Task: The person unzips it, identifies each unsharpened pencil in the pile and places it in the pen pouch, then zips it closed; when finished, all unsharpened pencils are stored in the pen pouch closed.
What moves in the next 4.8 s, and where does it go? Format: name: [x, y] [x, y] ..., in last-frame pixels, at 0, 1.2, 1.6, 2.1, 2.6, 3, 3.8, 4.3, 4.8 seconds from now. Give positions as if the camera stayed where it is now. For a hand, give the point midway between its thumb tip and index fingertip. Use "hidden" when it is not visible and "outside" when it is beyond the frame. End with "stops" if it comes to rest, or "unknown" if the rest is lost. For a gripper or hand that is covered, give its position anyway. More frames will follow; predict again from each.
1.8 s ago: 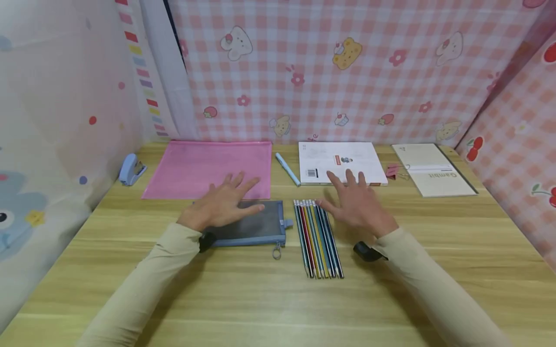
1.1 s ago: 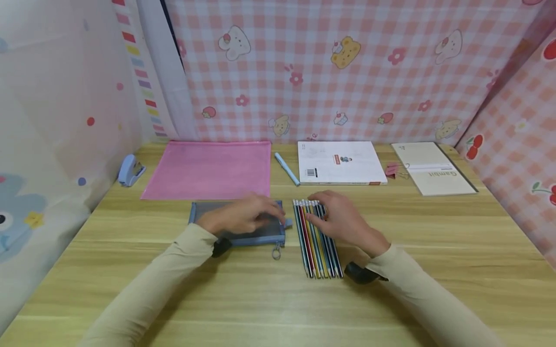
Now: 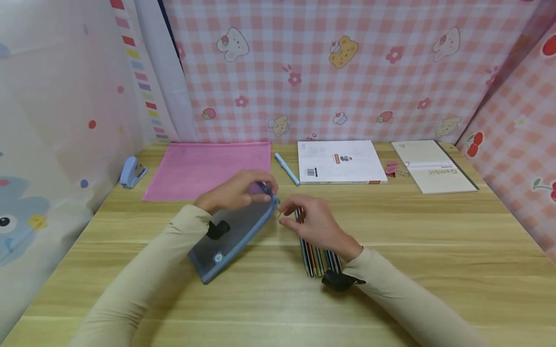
blue mesh pen pouch: [235, 238] [247, 232] [244, 223] [246, 224] [260, 215] [263, 213] [248, 220] [247, 223] [246, 225]
black striped unsharpened pencil: [307, 253] [307, 253] [307, 253] [307, 253] [307, 253] [307, 253] [307, 253] [307, 253] [304, 240]
teal sharpened pencil: [303, 251] [303, 251] [303, 251] [303, 251] [303, 251] [303, 251] [303, 251] [301, 237] [297, 237]
left hand: [272, 196] [258, 173] [249, 166] [251, 166] [258, 175] [254, 191] [250, 191] [253, 194] [252, 197]
right hand: [279, 214] [267, 234] [264, 260] [269, 265] [269, 257] [273, 252] [287, 225] [298, 224] [296, 228]

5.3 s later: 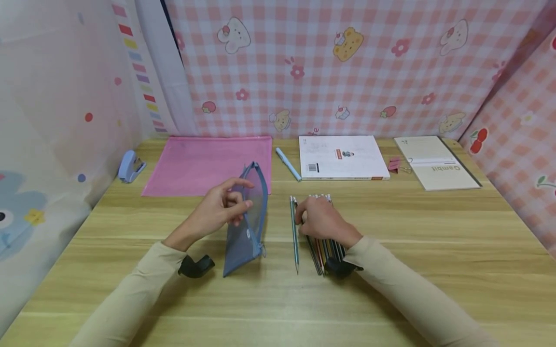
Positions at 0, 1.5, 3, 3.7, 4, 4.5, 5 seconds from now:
blue mesh pen pouch: [247, 222] [256, 225] [257, 223] [257, 224] [258, 225] [259, 227] [263, 226]
black striped unsharpened pencil: [308, 239] [260, 213] hidden hidden hidden hidden hidden
yellow unsharpened pencil: [317, 245] hidden [313, 238] [309, 233] [301, 205] [281, 192] [273, 200]
left hand: [254, 193] [259, 191] [259, 191] [261, 193] stops
right hand: [297, 225] [262, 200] [305, 226] [299, 219] [295, 193] [280, 180] [269, 197]

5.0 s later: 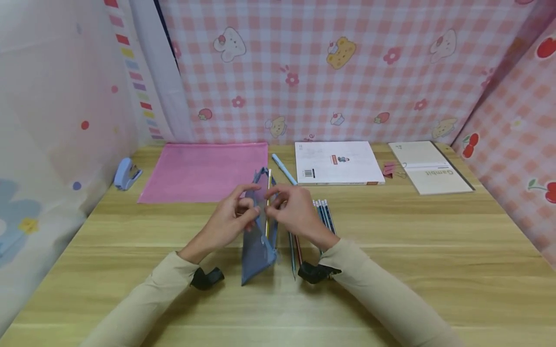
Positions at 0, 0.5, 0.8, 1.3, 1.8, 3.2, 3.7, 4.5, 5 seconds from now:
yellow unsharpened pencil: [322, 246] [322, 246] [322, 246] [322, 245] [324, 245] [271, 202] hidden hidden hidden
black striped unsharpened pencil: [331, 249] [331, 249] [331, 249] [331, 249] [331, 249] [331, 249] [331, 249] [331, 249] [325, 239]
teal sharpened pencil: [319, 246] [319, 246] [319, 241] [312, 239] [307, 242] stops
teal sharpened pencil: [326, 247] [326, 247] [326, 247] [326, 247] hidden hidden hidden [326, 239] [311, 241]
right hand: [265, 202] [280, 202] [309, 226] [313, 236] [310, 231] [266, 209] [281, 203] [323, 232] [317, 233]

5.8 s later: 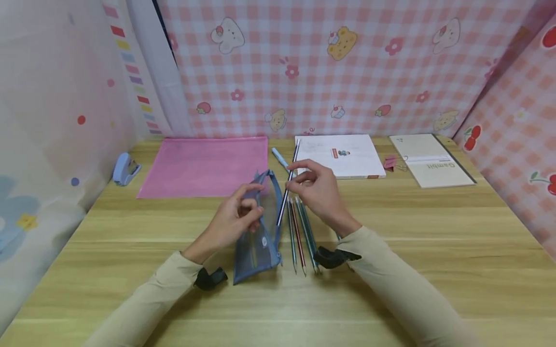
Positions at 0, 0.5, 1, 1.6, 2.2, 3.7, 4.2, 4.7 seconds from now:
black striped unsharpened pencil: [288, 186] [270, 203] hidden hidden hidden hidden hidden hidden
black striped unsharpened pencil: [344, 245] [344, 245] [344, 245] [343, 233] [347, 234] [275, 208] hidden hidden
right hand: [284, 178] [265, 209] [298, 195] [333, 223] [333, 219] [270, 206] [277, 232] [278, 249]

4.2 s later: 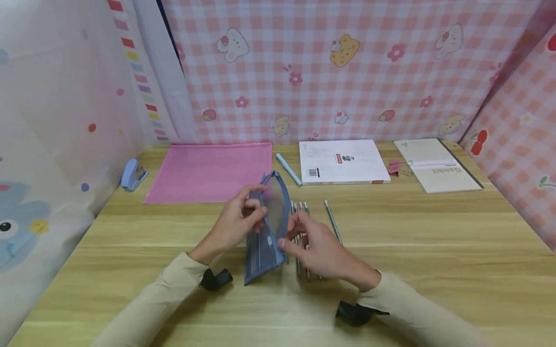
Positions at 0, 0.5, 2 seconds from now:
blue mesh pen pouch: [267, 231] [264, 231] [255, 232]
left hand: [267, 197] [266, 199] [245, 277]
right hand: [281, 236] [281, 253] [282, 190]

